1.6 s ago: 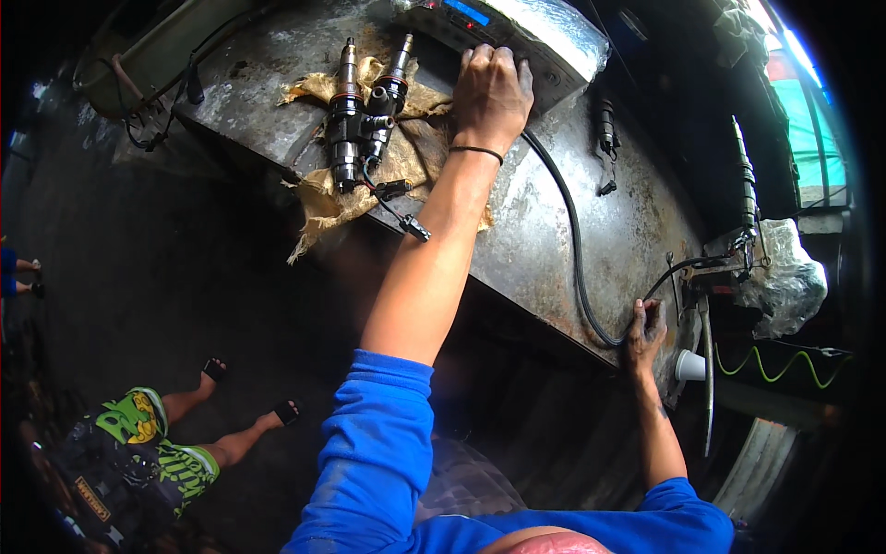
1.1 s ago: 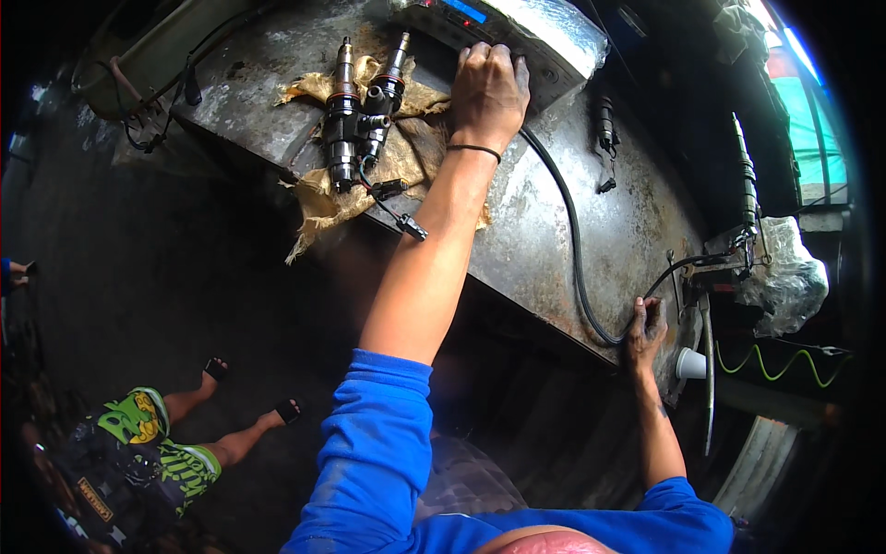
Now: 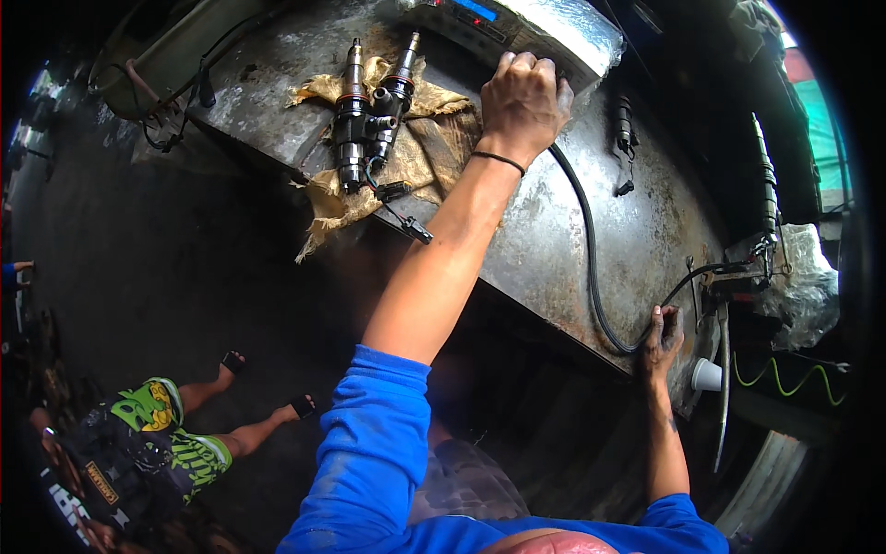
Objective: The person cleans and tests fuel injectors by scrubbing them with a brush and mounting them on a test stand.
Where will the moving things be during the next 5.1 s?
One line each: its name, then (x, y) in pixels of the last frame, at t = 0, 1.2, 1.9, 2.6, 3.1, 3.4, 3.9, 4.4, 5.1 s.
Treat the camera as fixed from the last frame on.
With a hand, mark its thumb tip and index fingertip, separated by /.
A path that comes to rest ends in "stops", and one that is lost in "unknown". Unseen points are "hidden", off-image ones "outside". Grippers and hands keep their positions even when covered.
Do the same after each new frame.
black test cable with clips: (595, 298) (595, 298) (595, 298) (595, 298) (595, 298) (595, 298) (595, 298) (621, 351) (646, 351)
left hand: (566, 83)/(548, 74) (567, 85)/(552, 73) (567, 82)/(555, 69) (568, 82)/(553, 71) (603, 127)/(593, 117) (637, 339)/(631, 337) (752, 144)/(730, 160) (742, 202)/(720, 222) (723, 198)/(714, 221)
right hand: (660, 308)/(659, 315) (660, 306)/(660, 315) (659, 306)/(660, 316) (660, 306)/(660, 315) (651, 307)/(654, 313) (650, 306)/(653, 310) (744, 280)/(743, 280) (738, 267)/(707, 242) (736, 242)/(722, 233)

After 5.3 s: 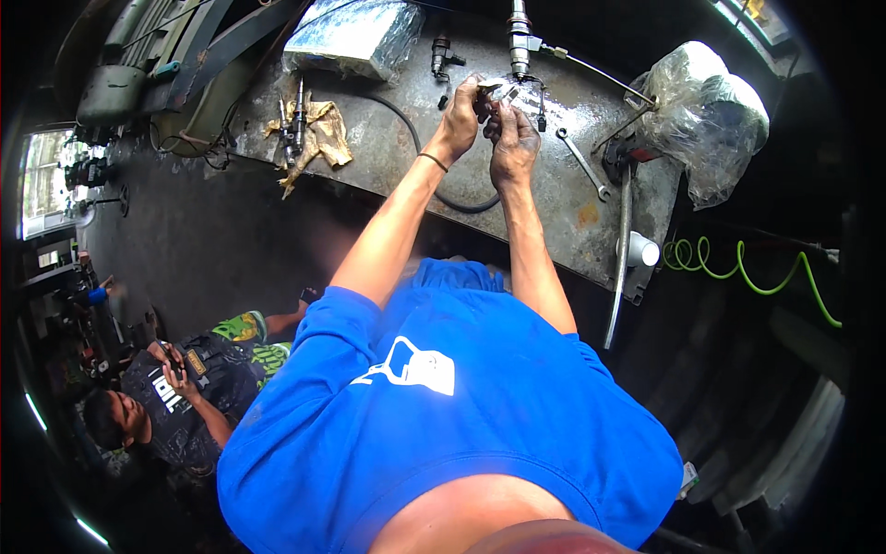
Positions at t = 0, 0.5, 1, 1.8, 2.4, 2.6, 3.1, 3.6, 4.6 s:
black test cable with clips: (468, 209) (404, 237) (434, 222) stops
dark metal wrench: (622, 129) (631, 126) (639, 123) (555, 86) (556, 82) (550, 77) (637, 115) (626, 120) (602, 130)
left hand: (468, 79)/(494, 98) (345, 103)/(372, 116) (474, 21)/(477, 36) (534, 13)/(524, 29) (536, 15)/(529, 35) (527, 16)/(521, 36) (542, 24)/(543, 38) (533, 45)/(530, 46) (535, 25)/(533, 43)
right hand: (503, 105)/(489, 107) (462, 151)/(465, 151) (622, 115)/(636, 121) (539, 123)/(564, 88) (551, 79)/(550, 81) (545, 64)/(550, 71) (619, 104)/(614, 115) (543, 39)/(561, 56) (563, 55)/(567, 46)

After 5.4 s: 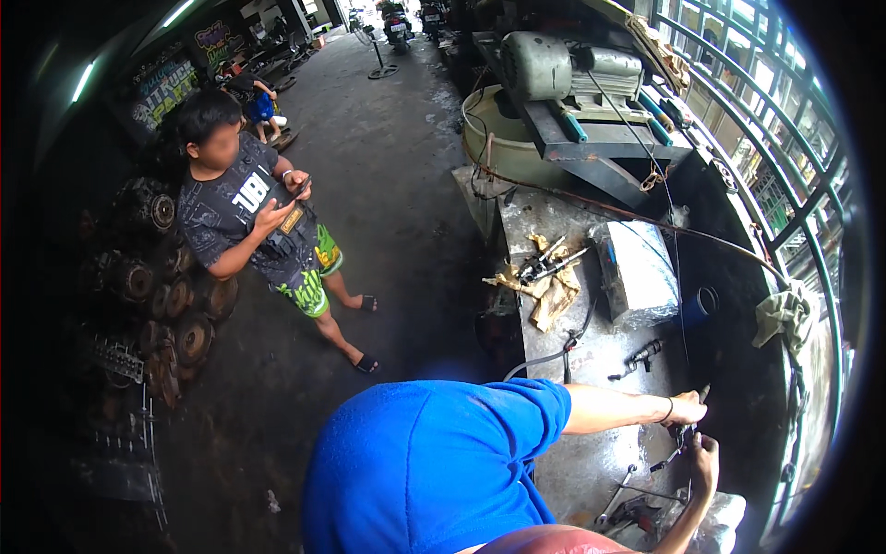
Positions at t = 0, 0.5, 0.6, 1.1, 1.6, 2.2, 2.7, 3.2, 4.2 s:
fuel injector with wire lead: (692, 411) (688, 413) (686, 414) (686, 409) (686, 403) (687, 407) (683, 397) (648, 401) (648, 387)
thin steel fuel pipe with nut: hidden hidden hidden (693, 454) (690, 454) (690, 461) (691, 468) stops
left hand: (701, 406)/(691, 419) (701, 405)/(690, 418) (697, 407)/(688, 421) (703, 404)/(691, 411) (703, 402)/(692, 404) (705, 405)/(696, 408) (701, 395)/(692, 399) (665, 399)/(657, 403) (662, 388)/(657, 370)
right hand: (697, 431)/(693, 439) (688, 440)/(696, 435) (690, 437)/(692, 436) (693, 438)/(695, 437) (688, 437)/(688, 438) (687, 442)/(692, 439) (688, 448)/(698, 441) (659, 439)/(656, 442) (657, 394)/(654, 393)

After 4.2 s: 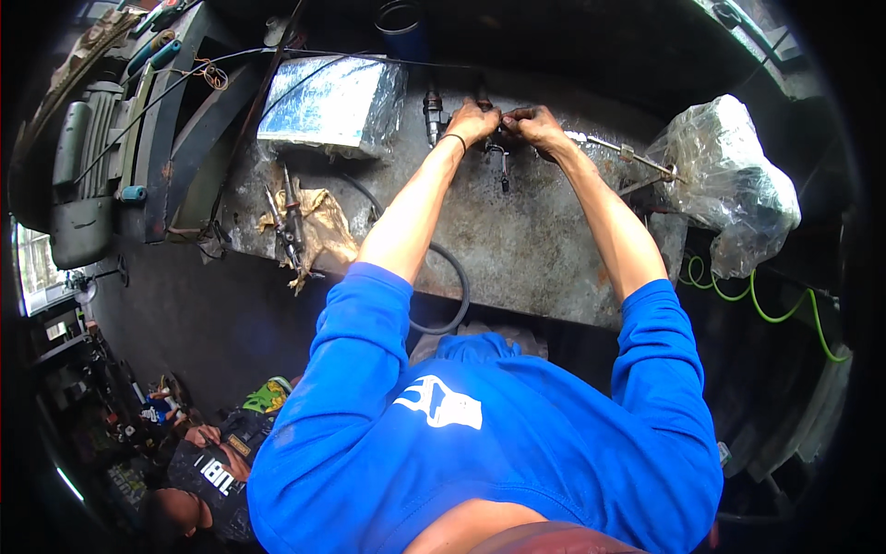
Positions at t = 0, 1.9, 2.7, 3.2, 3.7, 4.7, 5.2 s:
fuel injector with wire lead: (292, 208) (292, 208) (302, 209) (342, 205) (374, 243) (523, 92) (525, 85)
thin steel fuel pipe with nut: (630, 152) (630, 152) (630, 152) (630, 152) (630, 152) (620, 144) (612, 144)
left hand: (497, 110)/(473, 104) (311, 235)/(282, 221) (307, 230)/(285, 212) (307, 232)/(293, 215) (359, 236)/(388, 240) (529, 72)/(523, 99) (531, 74)/(524, 94)
right hand: (501, 118)/(499, 120) (301, 209)/(319, 217) (302, 212)/(324, 197) (345, 203)/(367, 195) (391, 279)/(407, 268) (617, 150)/(616, 123) (598, 138)/(602, 126)

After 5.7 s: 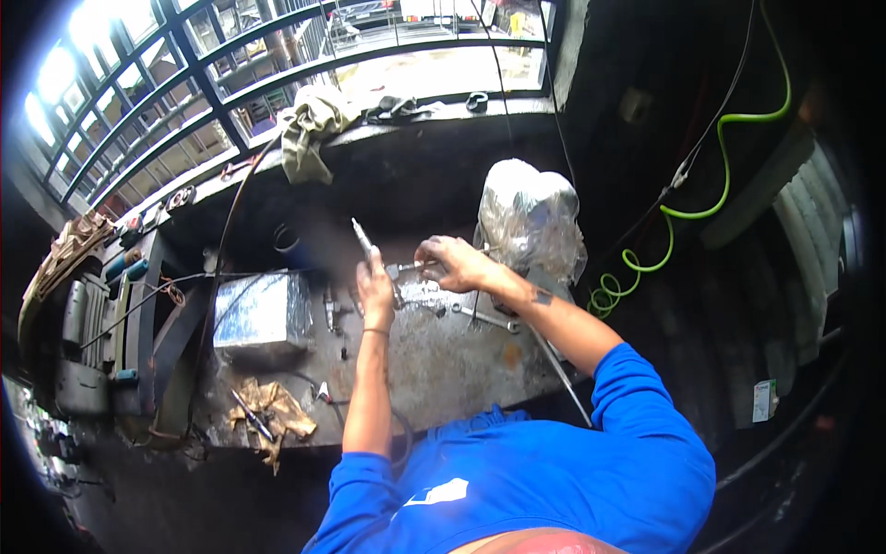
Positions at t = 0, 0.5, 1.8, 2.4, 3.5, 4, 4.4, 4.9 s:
right hand: (427, 273)/(423, 258) (421, 273)/(427, 268) (419, 254)/(408, 241) (422, 263)/(410, 249) (428, 271)/(417, 254) (437, 267)/(434, 255) (432, 270)/(427, 257) (420, 265)/(414, 251)

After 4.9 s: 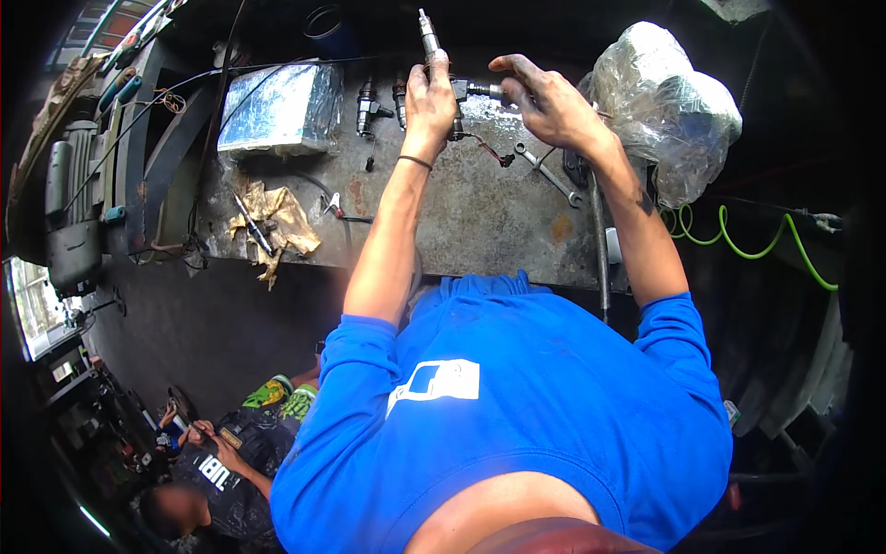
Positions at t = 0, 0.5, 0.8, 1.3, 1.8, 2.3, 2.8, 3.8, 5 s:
dark metal wrench: (545, 157) (545, 157) (545, 157) (545, 157) (545, 157) (545, 157) (545, 157) (545, 157) (496, 117)
thin steel fuel pipe with nut: (515, 96) (491, 94) (501, 92) (506, 96) (503, 91) (500, 92) (494, 91) (518, 105) (518, 105)
right hand: (501, 90)/(498, 69) (495, 84)/(489, 60) (497, 87)/(493, 63) (499, 79)/(494, 57) (489, 88)/(498, 78) (492, 92)/(495, 82) (497, 89)/(490, 71) (499, 96)/(514, 74) (485, 136)/(496, 130)

